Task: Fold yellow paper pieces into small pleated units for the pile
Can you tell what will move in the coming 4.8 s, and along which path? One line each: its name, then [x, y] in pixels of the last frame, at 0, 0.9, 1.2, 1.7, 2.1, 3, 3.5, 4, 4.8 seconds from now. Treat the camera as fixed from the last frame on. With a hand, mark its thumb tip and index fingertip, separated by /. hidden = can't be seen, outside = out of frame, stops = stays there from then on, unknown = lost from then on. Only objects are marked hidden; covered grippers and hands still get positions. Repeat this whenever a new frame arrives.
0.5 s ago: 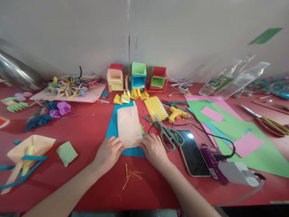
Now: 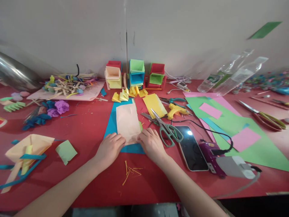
left hand: [126, 143]/[123, 147] [124, 139]/[121, 143] [124, 141]/[122, 144] [124, 141]/[121, 144] [123, 138]/[120, 139] stops
right hand: [138, 139]/[140, 141] [137, 137]/[139, 138] [139, 138]/[138, 139] [138, 137]/[139, 138] [139, 134]/[140, 135] [139, 134]/[141, 135] [138, 135]/[139, 135] [139, 132]/[140, 134] [139, 132]/[139, 133]

